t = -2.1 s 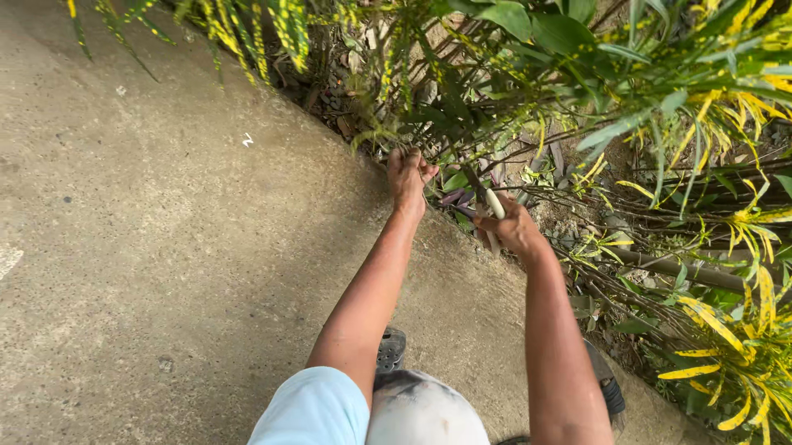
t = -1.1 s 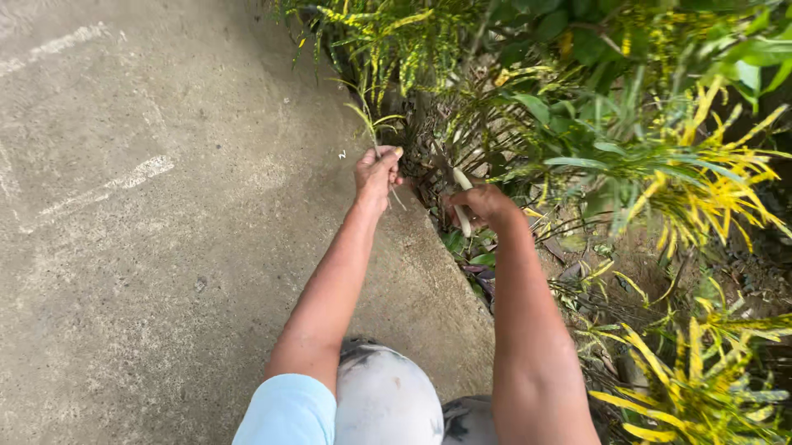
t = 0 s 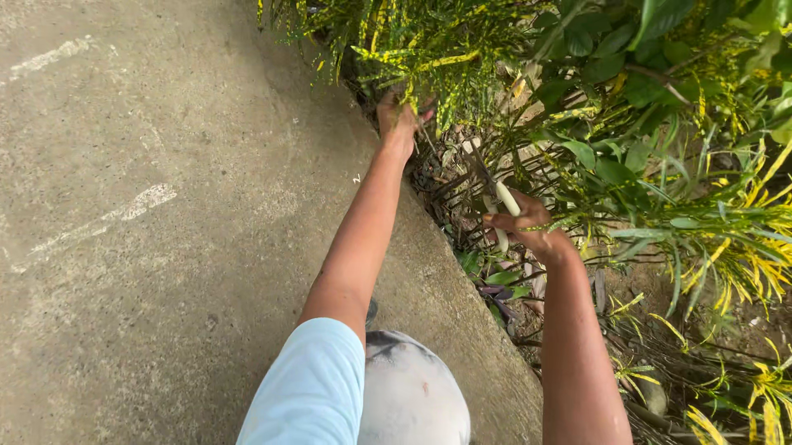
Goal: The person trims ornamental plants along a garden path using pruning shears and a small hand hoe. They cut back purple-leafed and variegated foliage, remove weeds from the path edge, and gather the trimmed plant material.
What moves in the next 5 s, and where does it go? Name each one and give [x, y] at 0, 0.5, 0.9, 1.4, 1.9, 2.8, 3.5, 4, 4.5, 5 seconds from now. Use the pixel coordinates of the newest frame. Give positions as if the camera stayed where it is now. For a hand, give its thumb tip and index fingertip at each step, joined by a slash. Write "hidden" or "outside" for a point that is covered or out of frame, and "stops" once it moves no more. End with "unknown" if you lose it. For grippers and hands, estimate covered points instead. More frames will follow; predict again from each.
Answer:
white-handled pruning shears: [494, 189] [461, 182] [454, 160] [462, 157] [441, 143] [422, 134] [442, 165] [404, 127] [408, 127] [383, 136]
bunch of yellow-speckled croton cuttings: [398, 89] [373, 106] [370, 124] [342, 135] [352, 73] [338, 92] [296, 85] [295, 31] [328, 39] [281, 87]
left hand: [412, 88]/[411, 74] [403, 101]/[405, 105] [416, 124]/[415, 126] [383, 117]/[382, 114] [387, 65]/[384, 58] [375, 87]/[376, 86] [331, 91]/[339, 89] [329, 28]/[330, 21] [361, 22]/[364, 18] [314, 80]/[327, 78]
right hand: [488, 220]/[488, 198] [449, 198]/[460, 189] [442, 173]/[456, 158] [477, 166]/[474, 168] [433, 170]/[436, 172] [430, 113]/[414, 124] [430, 182]/[448, 192] [393, 139]/[409, 119] [399, 138]/[402, 139] [375, 158]/[383, 147]

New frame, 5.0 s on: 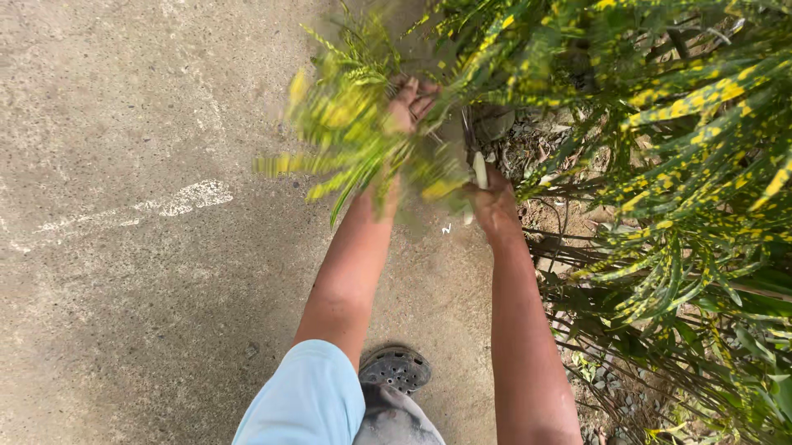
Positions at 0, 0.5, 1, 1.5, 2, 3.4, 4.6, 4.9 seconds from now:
white-handled pruning shears: [474, 161] [476, 155] [490, 140] [507, 122] [585, 118] outside [774, 176] [710, 202]
bunch of yellow-speckled croton cuttings: [371, 59] [369, 64] [366, 73] [372, 47] [381, 46] hidden outside outside
left hand: [416, 64]/[431, 65] [415, 69]/[426, 69] [415, 86]/[417, 74] [432, 70]/[432, 70] [436, 76]/[442, 75] unknown
right hand: [458, 185]/[468, 170] [468, 177]/[473, 164] [476, 148]/[492, 133] [498, 134]/[524, 115] [565, 125]/[566, 119] [746, 265]/[734, 223] [735, 176]/outside [696, 196]/[759, 194]

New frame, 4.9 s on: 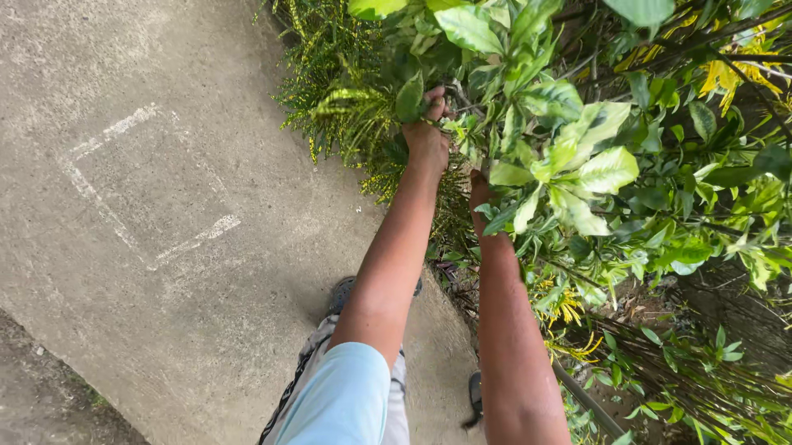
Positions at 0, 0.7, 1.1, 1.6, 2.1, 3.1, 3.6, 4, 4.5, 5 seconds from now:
white-handled pruning shears: [483, 167] [438, 184] [424, 193] [413, 142] [328, 67] outside outside outside outside outside
bunch of yellow-speckled croton cuttings: [371, 105] [315, 131] [278, 96] [233, 17] outside outside outside outside outside outside
left hand: [441, 88]/[437, 79] [378, 139]/[378, 136] [351, 131]/[348, 121] [309, 63]/[305, 73] outside/[237, 13] outside outside outside outside outside
right hand: [474, 165]/[505, 157] [424, 192]/[437, 181] [408, 227]/[414, 207] [401, 186]/[405, 158] [313, 112]/[321, 97] outside outside outside outside outside

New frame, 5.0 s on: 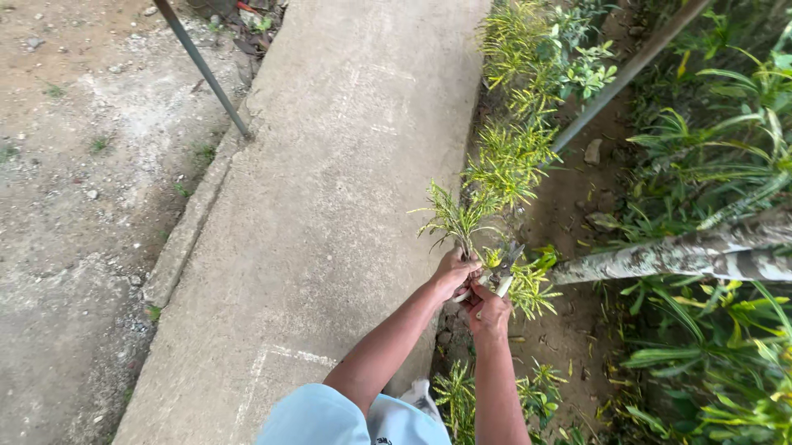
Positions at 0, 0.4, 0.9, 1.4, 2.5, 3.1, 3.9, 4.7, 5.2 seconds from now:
white-handled pruning shears: [491, 276] [449, 227] [424, 159] [393, 117] [350, 36] outside outside outside outside
bunch of yellow-speckled croton cuttings: [458, 222] [414, 178] [382, 138] [343, 122] [325, 70] [318, 45] [322, 8] outside outside
left hand: [483, 258]/[478, 254] [437, 208]/[434, 206] [396, 139]/[397, 145] [360, 111]/[362, 111] [325, 37]/[326, 38] outside/[316, 3] outside outside outside
right hand: [476, 284]/[475, 279] [439, 231]/[432, 229] [418, 170]/[414, 172] [390, 126]/[388, 132] [345, 44]/[346, 50] outside/[333, 2] outside outside outside

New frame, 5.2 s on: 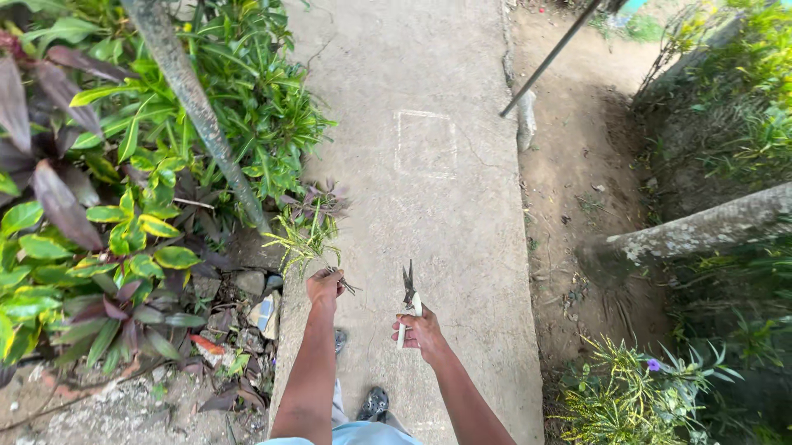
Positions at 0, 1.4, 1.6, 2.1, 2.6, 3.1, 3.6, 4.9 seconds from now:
white-handled pruning shears: [410, 300] [461, 389] [474, 435] outside outside outside outside outside
left hand: [343, 267]/[340, 270] [411, 277]/[412, 272] [434, 314]/[436, 302] [493, 432]/[496, 421] outside outside outside outside
right hand: [401, 317]/[401, 314] [441, 393]/[449, 387] [452, 438]/[463, 433] outside outside outside outside outside

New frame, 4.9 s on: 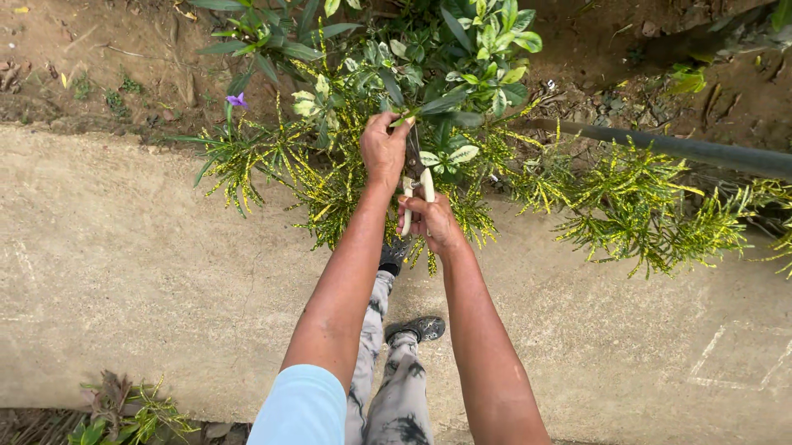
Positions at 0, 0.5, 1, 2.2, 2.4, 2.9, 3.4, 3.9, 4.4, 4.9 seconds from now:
white-handled pruning shears: [416, 177] [403, 174] [442, 246] [613, 348] [633, 360] [713, 358] outside outside outside outside
small dark green leafy sprig: [408, 111] [391, 121] [404, 150] [600, 310] [626, 319] [710, 279] hidden hidden hidden hidden
left hand: [415, 114]/[404, 107] [394, 132]/[389, 140] [415, 156]/[414, 155] [619, 300]/[614, 298] [642, 314]/[644, 306] [730, 273]/[727, 263] outside outside outside outside
right hand: [402, 197]/[399, 196] [383, 185]/[387, 187] [425, 267]/[418, 254] [597, 357]/[587, 334] [618, 371]/[606, 345] [696, 372]/[682, 347] [787, 399]/[768, 369] outside outside outside

